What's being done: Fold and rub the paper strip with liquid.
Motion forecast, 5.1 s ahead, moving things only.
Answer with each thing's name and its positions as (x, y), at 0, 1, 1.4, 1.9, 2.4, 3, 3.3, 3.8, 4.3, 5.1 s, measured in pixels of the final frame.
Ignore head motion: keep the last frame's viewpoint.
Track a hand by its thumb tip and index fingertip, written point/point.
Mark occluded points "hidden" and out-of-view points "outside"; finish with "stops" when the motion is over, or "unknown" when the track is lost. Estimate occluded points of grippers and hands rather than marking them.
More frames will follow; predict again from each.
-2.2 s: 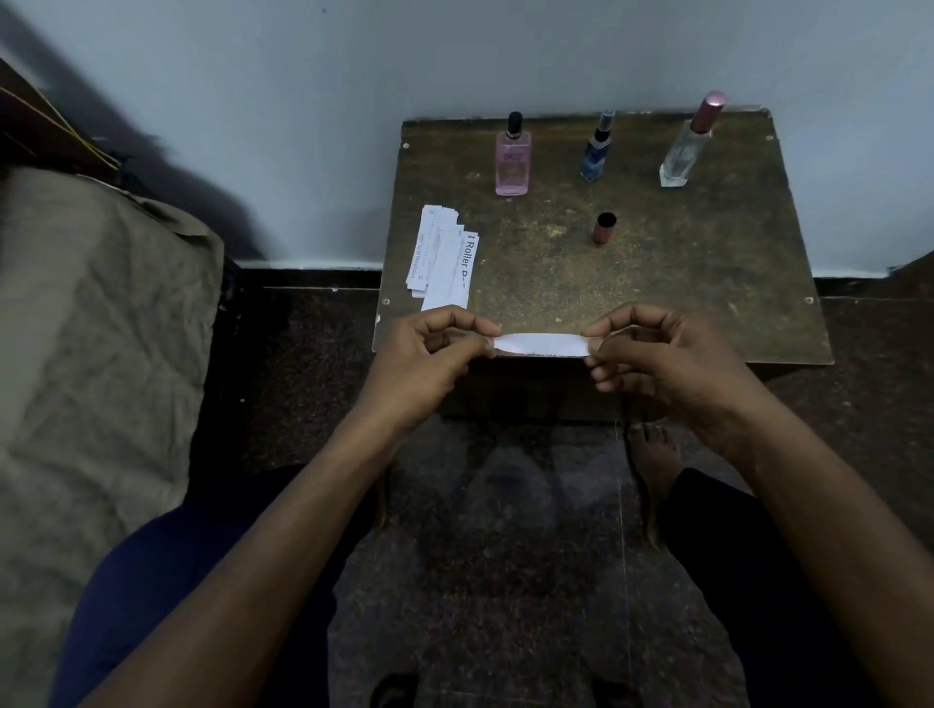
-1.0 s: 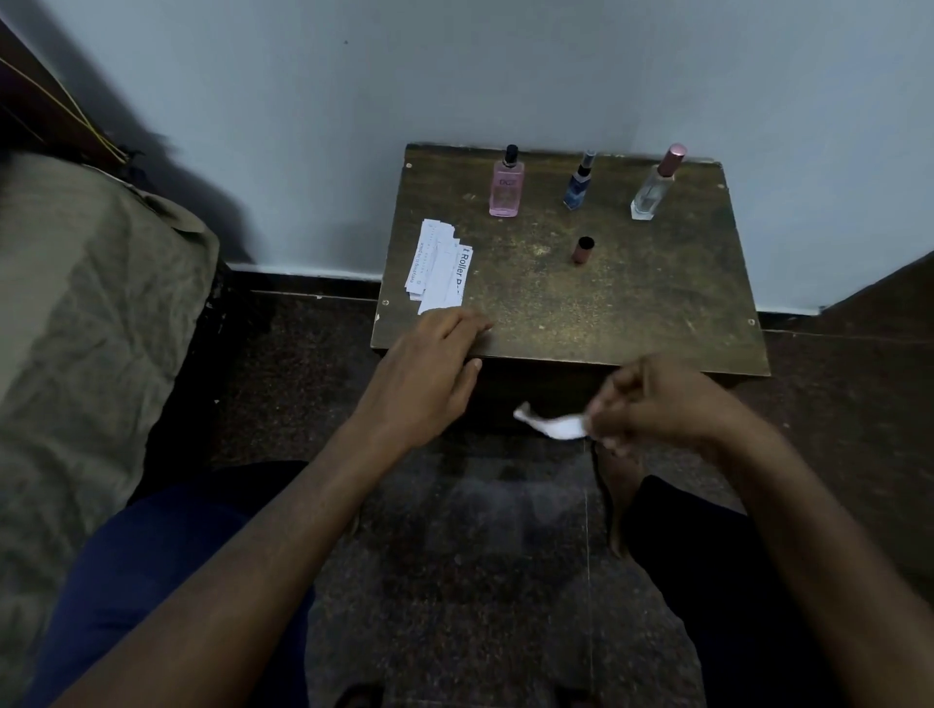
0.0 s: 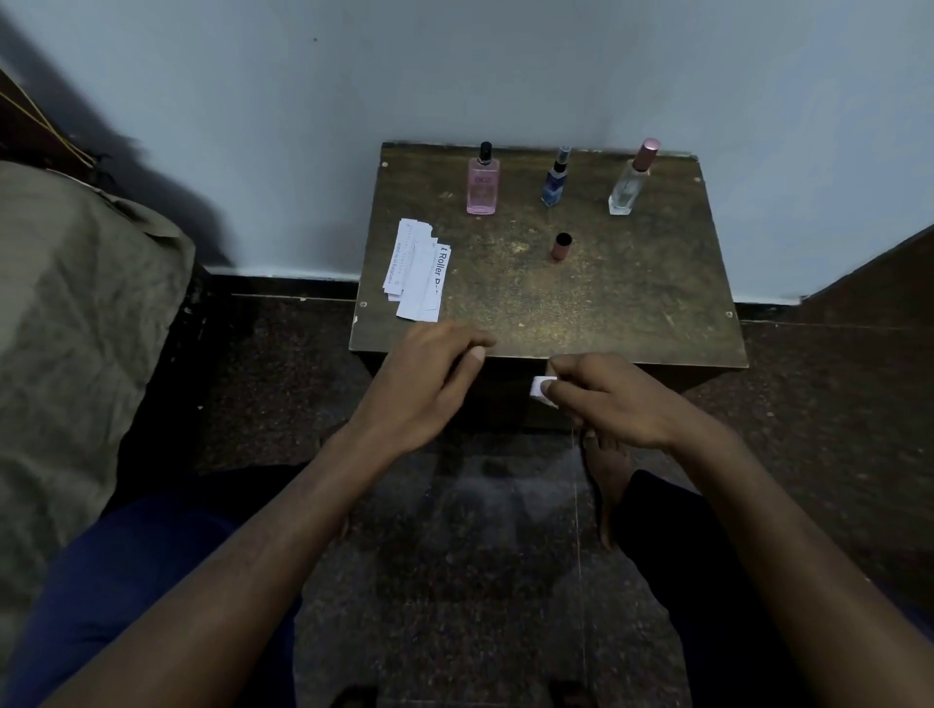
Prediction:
narrow white paper strip: (541, 388) (511, 358) (554, 345) (578, 289) (543, 373) (553, 347) (540, 290) (574, 348) (580, 341) (544, 366)
left hand: (478, 352)/(490, 339) (502, 350)/(504, 370) (467, 346)/(464, 309) (482, 405)/(472, 315) (483, 403)/(472, 314) (493, 402)/(471, 314) (491, 404)/(472, 314) (498, 391)/(473, 312) (509, 367)/(489, 301) (494, 353)/(485, 305)
right hand: (545, 385)/(567, 408) (513, 322)/(514, 371) (558, 309)/(581, 367) (544, 313)/(590, 354) (540, 332)/(579, 384) (557, 343)/(603, 378) (546, 327)/(579, 372) (574, 299)/(606, 355) (568, 297)/(611, 347) (561, 337)/(595, 374)

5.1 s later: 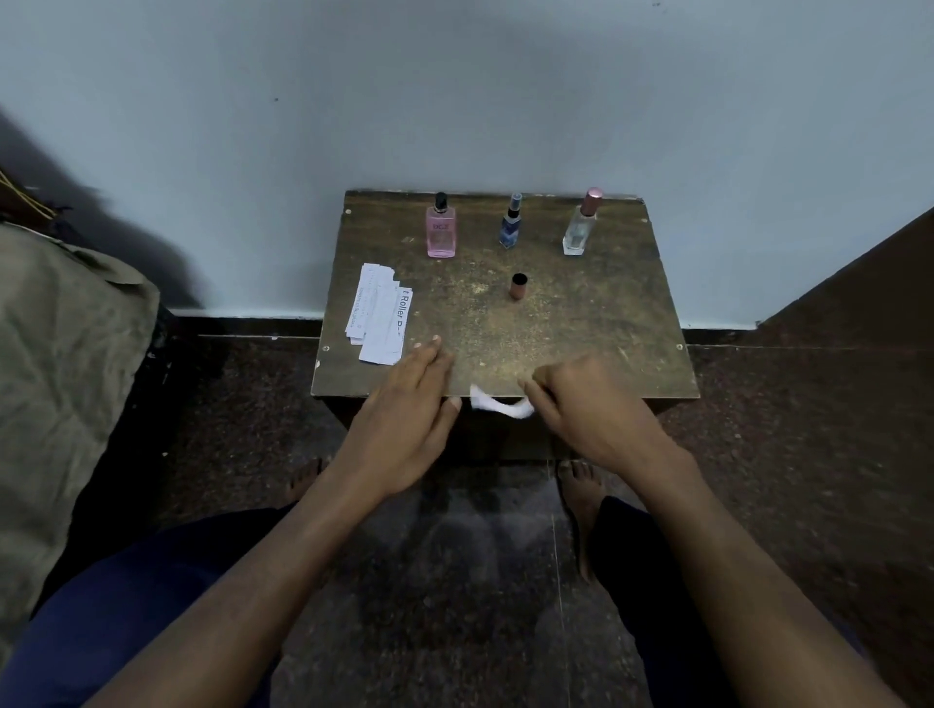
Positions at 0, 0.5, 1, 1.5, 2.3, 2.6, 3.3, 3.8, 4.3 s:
narrow white paper strip: (502, 406) (499, 415) (480, 371) (474, 394) (460, 370) (454, 403) (453, 402) (503, 409) (452, 388)
left hand: (454, 393)/(445, 346) (487, 399)/(493, 385) (476, 373)/(471, 371) (463, 363)/(463, 360) (454, 360)/(454, 367) (456, 387)/(444, 392) (460, 375)/(448, 381) (477, 369)/(479, 373) (449, 367)/(437, 371)
right hand: (518, 377)/(552, 412) (486, 380)/(506, 420) (470, 399)/(488, 398) (480, 416)/(487, 413) (512, 418)/(520, 416) (529, 370)/(538, 379) (522, 376)/(531, 388) stops

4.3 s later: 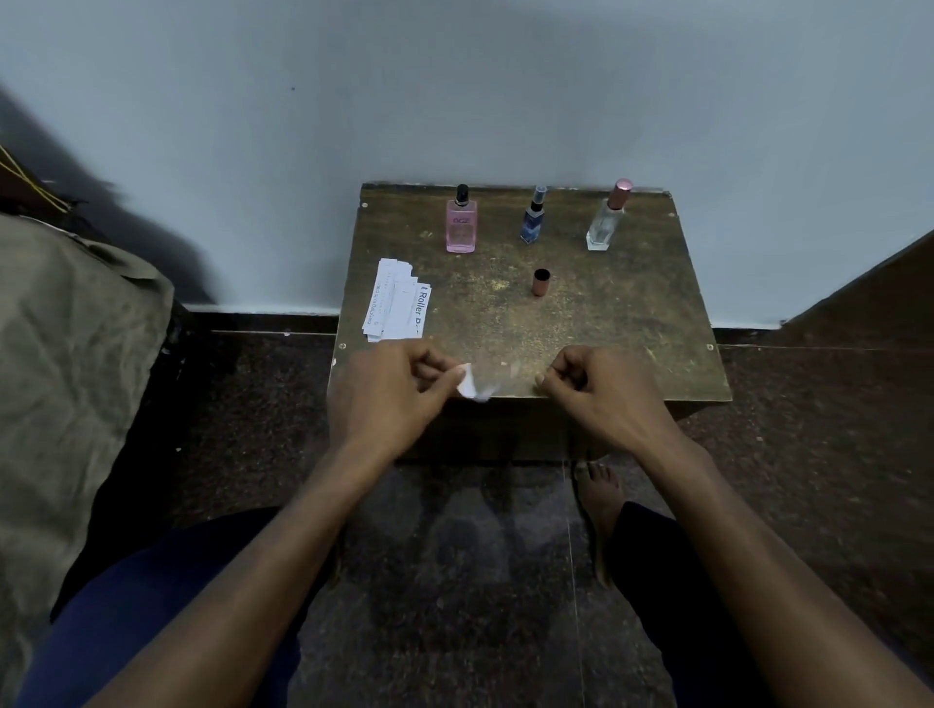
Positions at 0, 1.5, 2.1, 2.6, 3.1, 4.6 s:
narrow white paper strip: (474, 388) (478, 366) (471, 351) (471, 358) (474, 354) (521, 384)
left hand: (471, 366)/(459, 370) (447, 332)/(445, 340) (435, 323)/(435, 330) (440, 320)/(436, 328) (438, 318)/(433, 326) (457, 336)/(479, 375)
right hand: (538, 377)/(552, 391) (514, 372)/(490, 399) (521, 375)/(495, 393) (509, 392)/(494, 406) (512, 388)/(498, 402) (570, 304)/(524, 382)

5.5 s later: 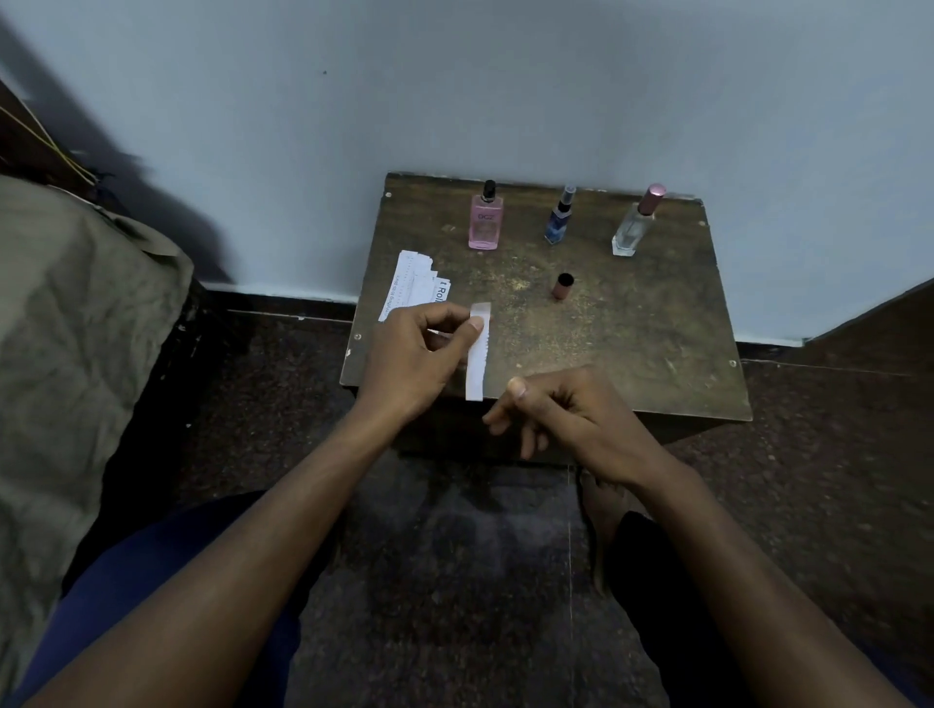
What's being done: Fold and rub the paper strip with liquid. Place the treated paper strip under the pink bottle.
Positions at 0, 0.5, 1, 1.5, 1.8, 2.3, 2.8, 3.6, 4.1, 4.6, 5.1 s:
narrow white paper strip: (477, 353) (483, 317) (486, 296) (484, 293) (484, 293) (484, 293) (484, 293) (485, 294) (484, 283) (478, 269) (477, 271)
metallic pink bottle cap: (562, 286) (562, 286) (561, 286) (540, 223) (533, 175) (490, 156) (483, 188) (506, 158) (524, 142) (510, 161) (490, 184)
pink perfume bottle: (486, 222) (486, 222) (486, 222) (486, 222) (486, 222) (487, 220) (484, 226) (494, 189) (509, 175) (499, 193) (483, 217)
left hand: (475, 321)/(478, 330) (489, 284)/(475, 286) (495, 271)/(484, 270) (465, 208)/(451, 187) (475, 212)/(456, 167) (476, 201)/(472, 167) (474, 207)/(473, 179) (480, 262)/(472, 251) (482, 245)/(479, 239) (476, 230)/(473, 221) (469, 240)/(455, 233)
right hand: (513, 376)/(493, 413) (572, 288)/(587, 278) (549, 289)/(561, 279) (537, 231)/(559, 214) (543, 179)/(538, 158) (497, 158)/(503, 143) (495, 194)/(497, 188) (509, 184)/(520, 161) (524, 169)/(537, 149) (514, 190)/(524, 170) (504, 216)/(501, 191)

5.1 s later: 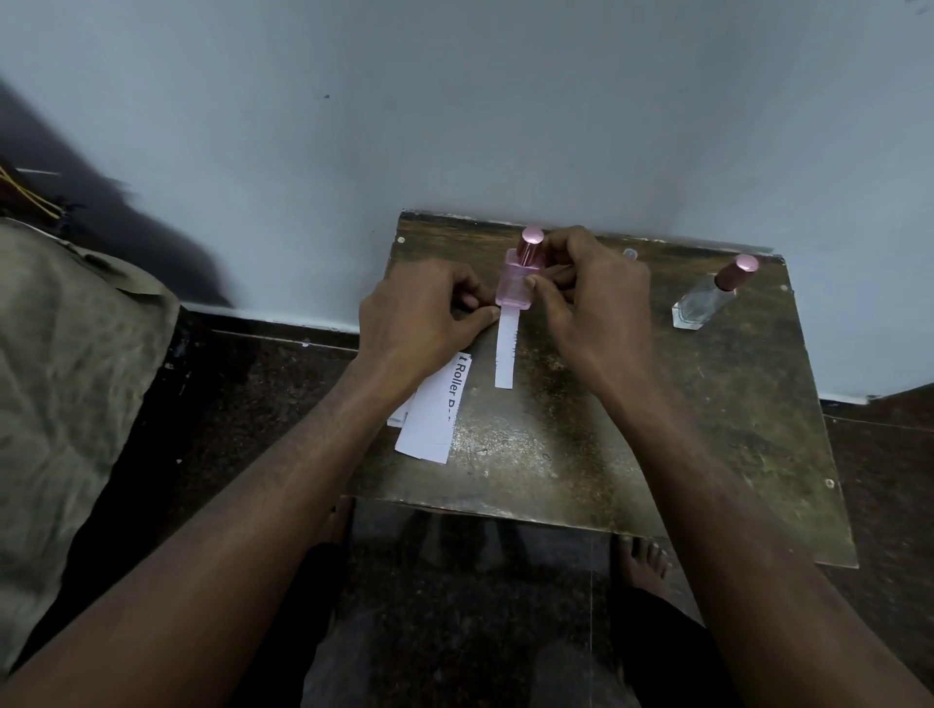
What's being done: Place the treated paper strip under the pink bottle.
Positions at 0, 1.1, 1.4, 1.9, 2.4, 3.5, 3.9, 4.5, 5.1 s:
paper strip with printed back: hidden hidden hidden hidden hidden (510, 363) (490, 383) (535, 352) (550, 391)
white paper strip: hidden hidden hidden hidden hidden (443, 440) (447, 436) (463, 439) (469, 435)
left hand: (498, 305)/(481, 294) (443, 334)/(442, 332) (416, 384)/(424, 380) (377, 351)/(384, 357) (390, 341)/(392, 352) (468, 377)/(477, 370) (479, 376)/(475, 335) (494, 395)/(490, 340) (498, 393)/(500, 343)
right hand: (544, 283)/(541, 252) (507, 374)/(509, 351) (439, 461)/(445, 413) (415, 456)/(434, 405) (410, 449)/(422, 420) (557, 336)/(548, 338) (497, 397)/(502, 366) (513, 380)/(520, 381) (515, 376)/(512, 379)

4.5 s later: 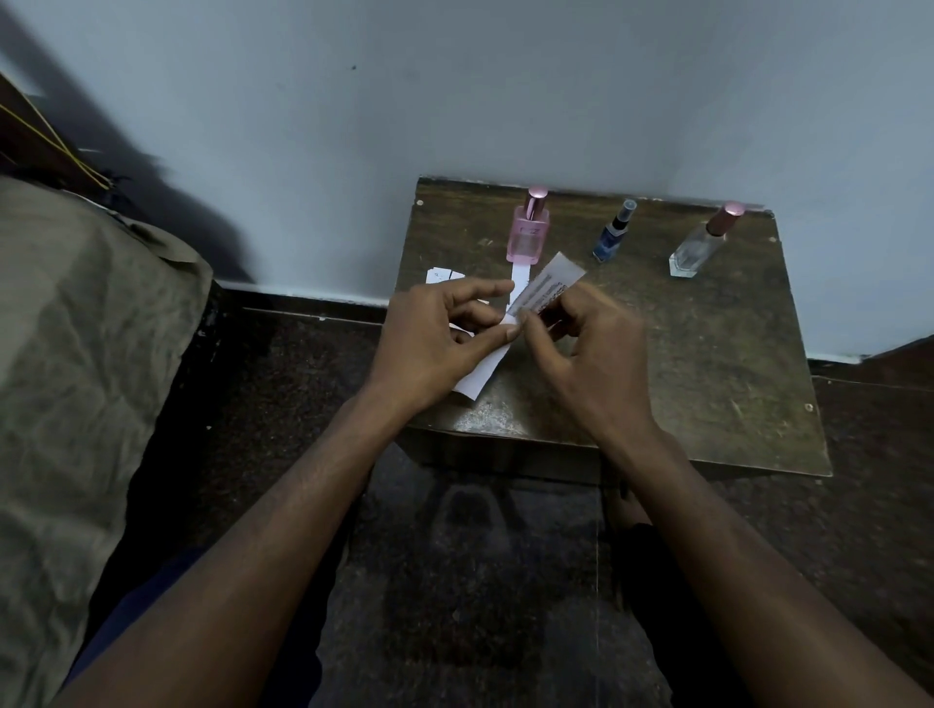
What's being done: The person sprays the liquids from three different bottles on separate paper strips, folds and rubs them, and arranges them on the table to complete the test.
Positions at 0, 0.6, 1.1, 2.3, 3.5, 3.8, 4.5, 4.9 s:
paper strip with printed back: (546, 286) (560, 317) (614, 278) (586, 369) stops
white paper strip: (485, 363) (490, 357) (473, 330) (465, 365) (461, 332) stops
small blue spray bottle: (613, 234) (613, 234) (613, 234) (613, 234) (613, 234) (613, 234) (600, 264) (598, 289)
left hand: (511, 329)/(506, 282) (514, 325)/(515, 282) (479, 299)/(482, 269) (478, 312)/(470, 300) (584, 344)/(584, 314) (595, 324)/(596, 311) (589, 294)/(564, 252) (598, 319)/(598, 298)
right hand: (527, 314)/(533, 315) (529, 309)/(526, 311) (571, 298)/(580, 288) (599, 349)/(600, 320) (622, 273)/(649, 221) (616, 247)/(653, 203) (609, 261)/(617, 263) (620, 272)/(614, 270)

